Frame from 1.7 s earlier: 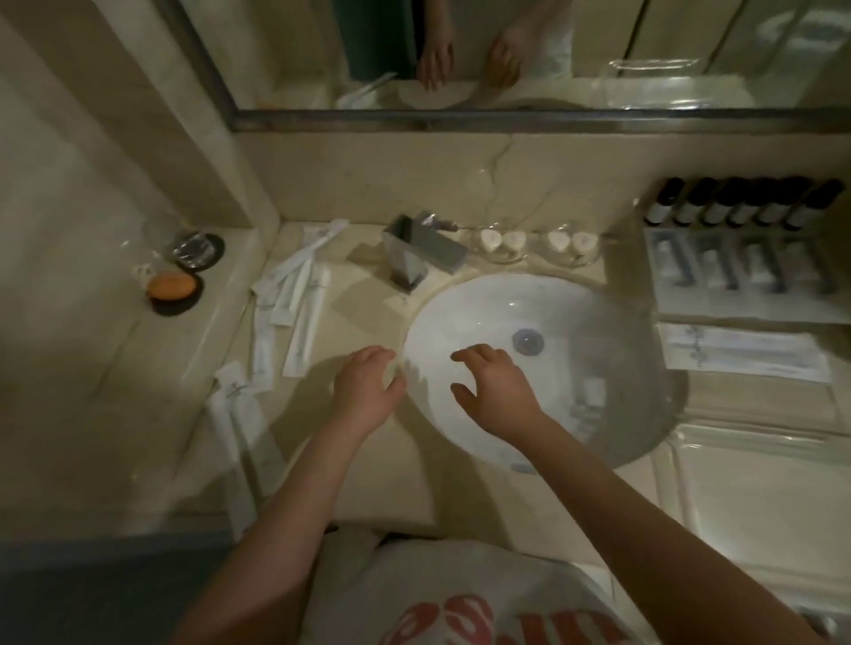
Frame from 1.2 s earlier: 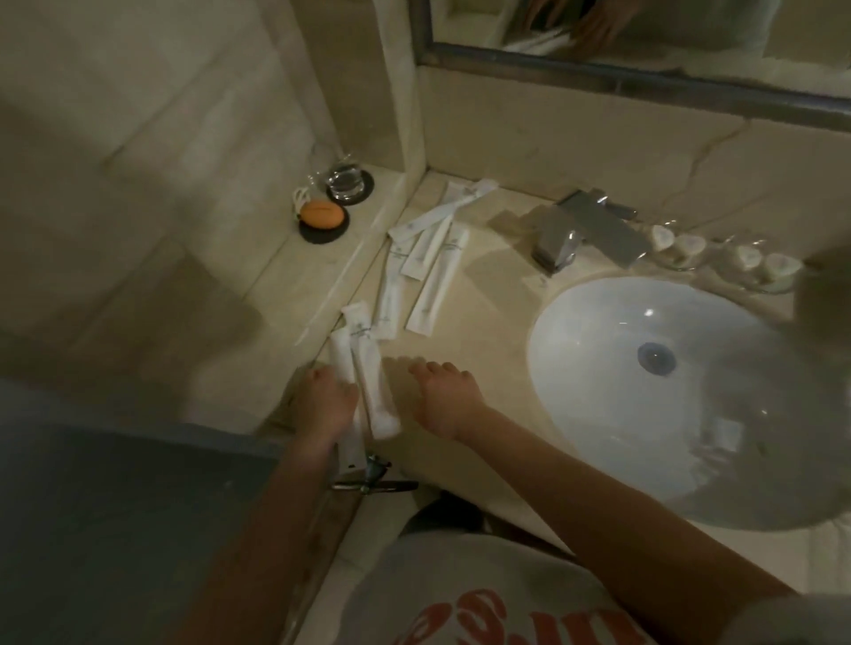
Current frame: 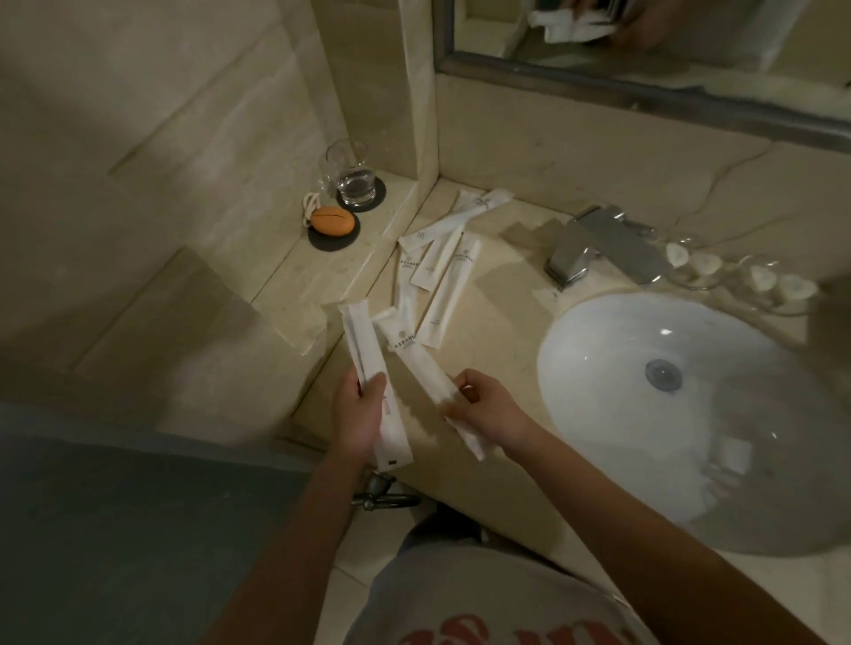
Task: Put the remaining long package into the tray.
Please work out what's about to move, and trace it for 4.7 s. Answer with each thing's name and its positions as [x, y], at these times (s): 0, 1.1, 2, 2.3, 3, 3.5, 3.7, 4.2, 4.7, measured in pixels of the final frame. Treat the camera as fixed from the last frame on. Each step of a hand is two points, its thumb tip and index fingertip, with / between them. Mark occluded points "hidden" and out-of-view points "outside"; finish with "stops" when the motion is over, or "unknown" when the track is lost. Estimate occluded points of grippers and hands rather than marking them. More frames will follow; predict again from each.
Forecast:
long white paper package: [375, 386] [785, 440] [817, 436] [822, 450] outside outside outside outside outside
long white paper package: [432, 382] outside outside outside stops
left hand: [382, 372]/[380, 367] [825, 449]/[816, 454] outside outside outside outside outside outside outside
right hand: [442, 408]/[453, 402] outside outside outside outside outside outside outside outside

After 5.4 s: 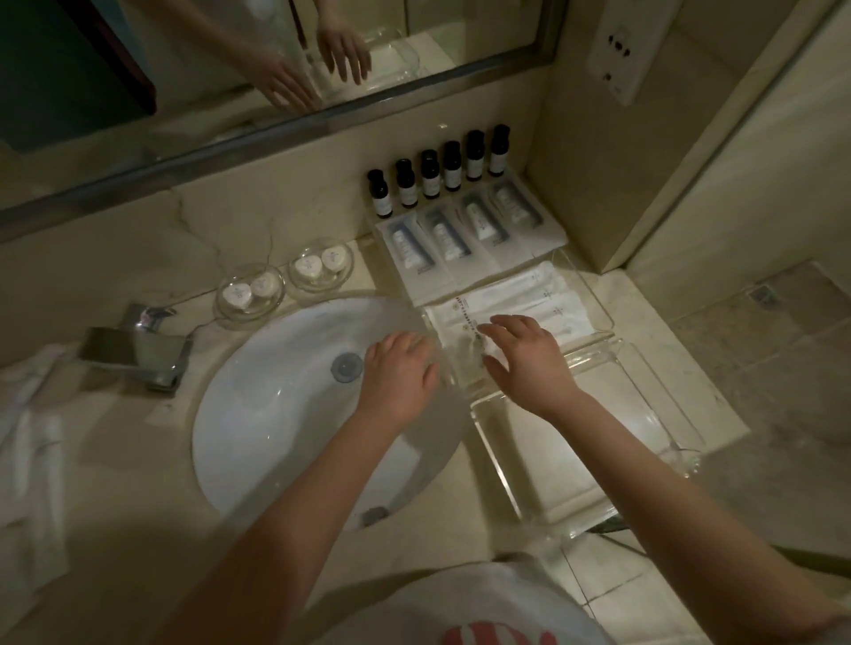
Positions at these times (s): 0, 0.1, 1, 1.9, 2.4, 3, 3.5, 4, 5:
long white paper package: [13, 548] [13, 548] [13, 548] outside outside [260, 361] [426, 343] [442, 357] [553, 392]
long white paper package: [49, 496] [49, 496] [49, 496] [45, 469] [91, 492] [331, 432] [512, 395] [553, 392] [557, 391]
left hand: [434, 360]/[427, 346] [399, 365]/[389, 354] outside outside outside [249, 425]/[240, 424] [425, 394]/[427, 409] [452, 397]/[456, 411] [528, 348]/[515, 364]
right hand: [488, 363]/[482, 331] [458, 372]/[452, 339] [88, 543]/[80, 509] [49, 505]/[56, 509] [87, 511]/[99, 525] [341, 462]/[348, 475] [486, 386]/[502, 390] [541, 399]/[554, 393] [532, 367]/[556, 378]

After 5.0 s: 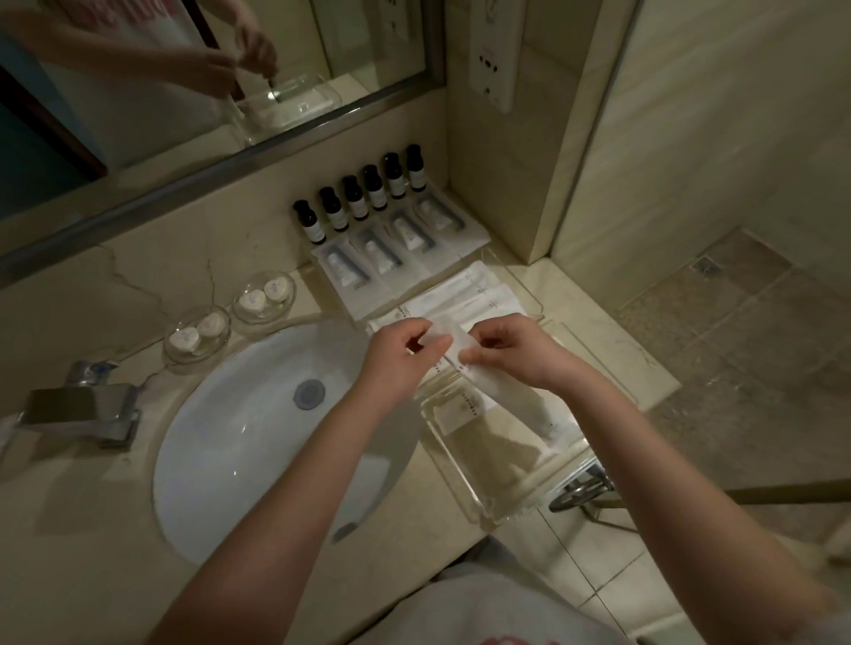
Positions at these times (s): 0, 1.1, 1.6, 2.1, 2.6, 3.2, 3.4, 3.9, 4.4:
long white paper package: [499, 379] [516, 408] stops
left hand: [448, 336]/[439, 352] [470, 445]/[468, 433] [463, 433]/[458, 421] [281, 461]/[275, 443] [25, 579]/[7, 564] outside outside outside outside/[18, 555]
right hand: [456, 353]/[483, 361] [518, 421]/[525, 397] [523, 419]/[527, 396] [348, 439]/[343, 411] [79, 518]/[74, 495] outside outside outside outside/[19, 504]

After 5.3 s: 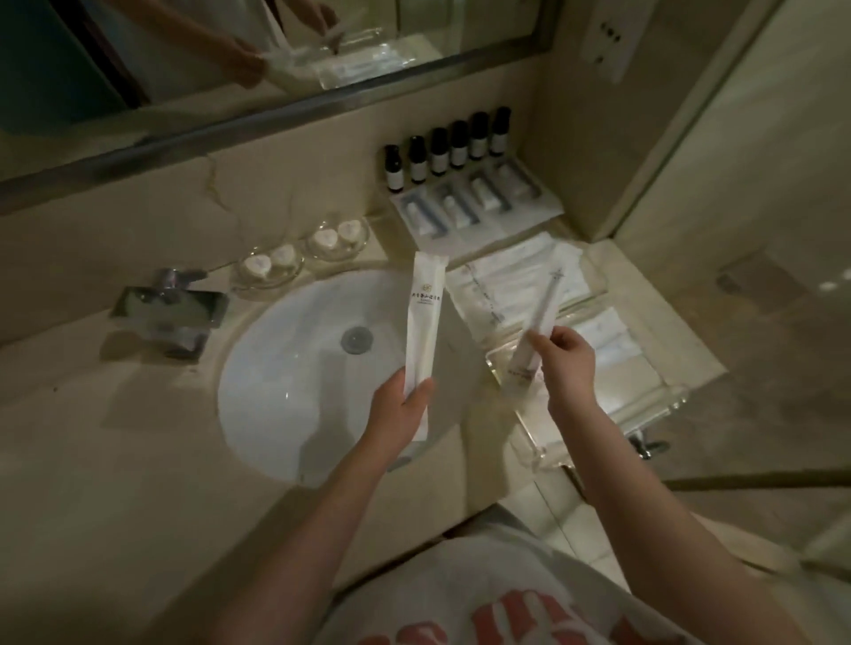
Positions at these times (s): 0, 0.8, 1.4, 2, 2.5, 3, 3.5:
long white paper package: [537, 330] [587, 384] [599, 393] [623, 378] stops
long white paper package: [422, 343] [488, 336] [500, 335] [554, 323] [600, 386] [592, 415] [598, 412]
left hand: [429, 376]/[430, 375] [495, 366]/[490, 374] [509, 365]/[504, 368] [567, 371]/[561, 374] [553, 382]/[559, 379] [558, 419]/[560, 407] [567, 422]/[569, 408]
right hand: [528, 335]/[532, 340] [579, 405]/[560, 370] [569, 397]/[566, 395] [566, 314]/[565, 322] [586, 376]/[584, 376] [591, 392]/[600, 387] [619, 393]/[616, 355]

